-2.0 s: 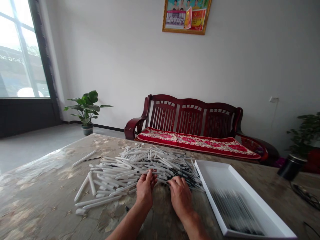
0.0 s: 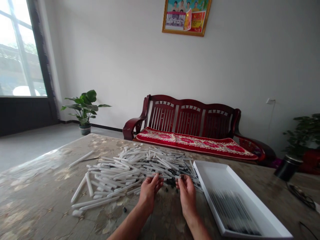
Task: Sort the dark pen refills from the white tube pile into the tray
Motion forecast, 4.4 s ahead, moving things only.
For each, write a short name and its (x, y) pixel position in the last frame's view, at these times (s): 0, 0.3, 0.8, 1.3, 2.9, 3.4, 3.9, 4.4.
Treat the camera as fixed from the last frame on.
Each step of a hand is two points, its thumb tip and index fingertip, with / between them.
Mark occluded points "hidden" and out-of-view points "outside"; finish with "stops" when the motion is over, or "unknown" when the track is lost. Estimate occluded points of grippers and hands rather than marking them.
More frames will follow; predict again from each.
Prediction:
translucent white pen barrel: (169, 177) (168, 178) (168, 179) (168, 177) (253, 208) (253, 209) hidden hidden
left hand: (160, 174)/(157, 176) (161, 174)/(158, 177) (163, 175)/(160, 177) (163, 175)/(160, 175) (163, 182)/(163, 178) (160, 179)/(160, 176) (160, 177)/(159, 176) (163, 178)/(161, 176)
right hand: (180, 177)/(179, 177) (178, 178)/(178, 178) (176, 179)/(175, 181) (178, 178)/(175, 182) (251, 203)/(249, 204) (251, 206)/(249, 207) (186, 172)/(183, 173) (174, 167)/(174, 169)

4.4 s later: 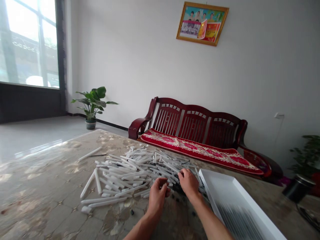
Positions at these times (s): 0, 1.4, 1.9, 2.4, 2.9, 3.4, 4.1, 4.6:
translucent white pen barrel: (163, 187) (162, 181) (165, 183) (166, 183) (171, 185) (168, 185) (170, 184) (171, 185)
left hand: (169, 183)/(167, 181) (164, 176)/(163, 178) (163, 177)/(163, 180) (166, 178)/(164, 180) (173, 182)/(170, 186) (168, 180)/(166, 182) (171, 181)/(168, 183) (170, 182)/(169, 183)
right hand: (180, 173)/(180, 175) (199, 184)/(196, 183) (189, 192)/(184, 190) (189, 192)/(184, 191) (182, 183)/(178, 174) (181, 192)/(179, 191) (180, 186)/(179, 185) (180, 187)/(178, 186)

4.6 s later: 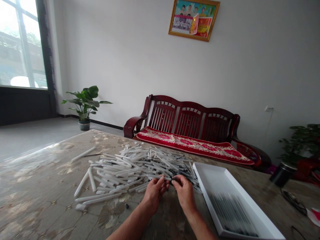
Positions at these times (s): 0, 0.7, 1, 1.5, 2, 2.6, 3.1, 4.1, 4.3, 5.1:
translucent white pen barrel: (165, 179) (165, 179) (165, 180) (166, 180) (166, 180) (166, 180) (166, 180) (160, 180) (160, 180) (155, 175)
left hand: (164, 176)/(163, 177) (168, 177)/(165, 178) (168, 177)/(166, 178) (169, 177)/(166, 179) (169, 177)/(166, 179) (169, 177)/(166, 179) (169, 177)/(165, 179) (163, 172)/(160, 177) (163, 172)/(160, 177) (159, 171)/(159, 175)
right hand: (173, 180)/(172, 180) (175, 176)/(174, 185) (174, 179)/(173, 185) (175, 177)/(174, 187) (175, 178)/(173, 185) (175, 177)/(173, 187) (173, 178)/(172, 187) (190, 179)/(188, 177) (190, 180)/(188, 179) (187, 181)/(183, 181)

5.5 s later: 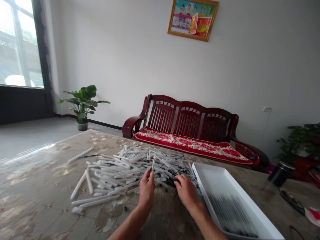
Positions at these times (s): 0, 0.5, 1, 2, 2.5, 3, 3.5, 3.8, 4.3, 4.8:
translucent white pen barrel: (153, 165) (154, 171) (158, 173) (166, 178) (167, 176) (195, 177) (248, 203) (249, 214) hidden hidden
left hand: (155, 170)/(154, 168) (156, 171)/(152, 171) (156, 170)/(154, 172) (162, 174)/(160, 175) (162, 175)/(158, 175) (161, 176)/(158, 173) (155, 173)/(154, 171) (154, 173)/(153, 171) (146, 169)/(148, 171) (147, 170)/(149, 174)
right hand: (177, 181)/(173, 181) (166, 181)/(162, 180) (175, 179)/(171, 176) (177, 183)/(172, 181) (172, 182)/(173, 173) (197, 172)/(194, 174) (244, 201)/(247, 207) (244, 207)/(246, 210) (240, 197)/(235, 196) (166, 184)/(168, 177)

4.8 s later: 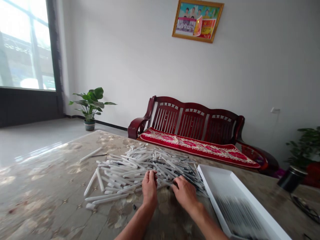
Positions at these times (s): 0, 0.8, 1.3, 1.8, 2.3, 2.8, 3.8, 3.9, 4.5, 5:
translucent white pen barrel: (164, 182) (168, 174) (166, 176) (165, 176) (165, 176) (164, 177) (171, 181) (169, 180) (174, 182) (167, 179)
left hand: (154, 170)/(156, 174) (167, 177)/(168, 176) (166, 172)/(165, 174) (166, 172)/(163, 174) (166, 172)/(164, 175) (163, 172)/(161, 175) (173, 176)/(170, 179) (169, 175)/(166, 178) (175, 178)/(173, 182) (168, 175)/(165, 177)
right hand: (172, 184)/(174, 178) (189, 180)/(185, 183) (195, 185)/(193, 183) (196, 185)/(194, 184) (200, 185)/(194, 185) (189, 188)/(182, 185) (181, 185)/(176, 184) (183, 179)/(180, 178) (179, 183)/(181, 186) (198, 206)/(191, 203)

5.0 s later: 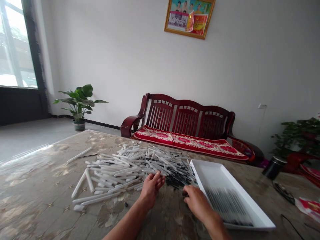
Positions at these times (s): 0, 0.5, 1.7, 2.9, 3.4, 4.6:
translucent white pen barrel: (159, 176) (163, 177) (165, 178) (166, 179) (165, 178) (159, 175)
left hand: (160, 172)/(158, 174) (163, 173)/(160, 175) (166, 176)/(163, 176) (168, 176)/(164, 177) (169, 177)/(165, 178) (163, 171)/(159, 175)
right hand: (190, 199)/(184, 197) (172, 179)/(172, 178) (171, 180)/(170, 180) (173, 178)/(170, 182) (173, 178)/(171, 186) unknown

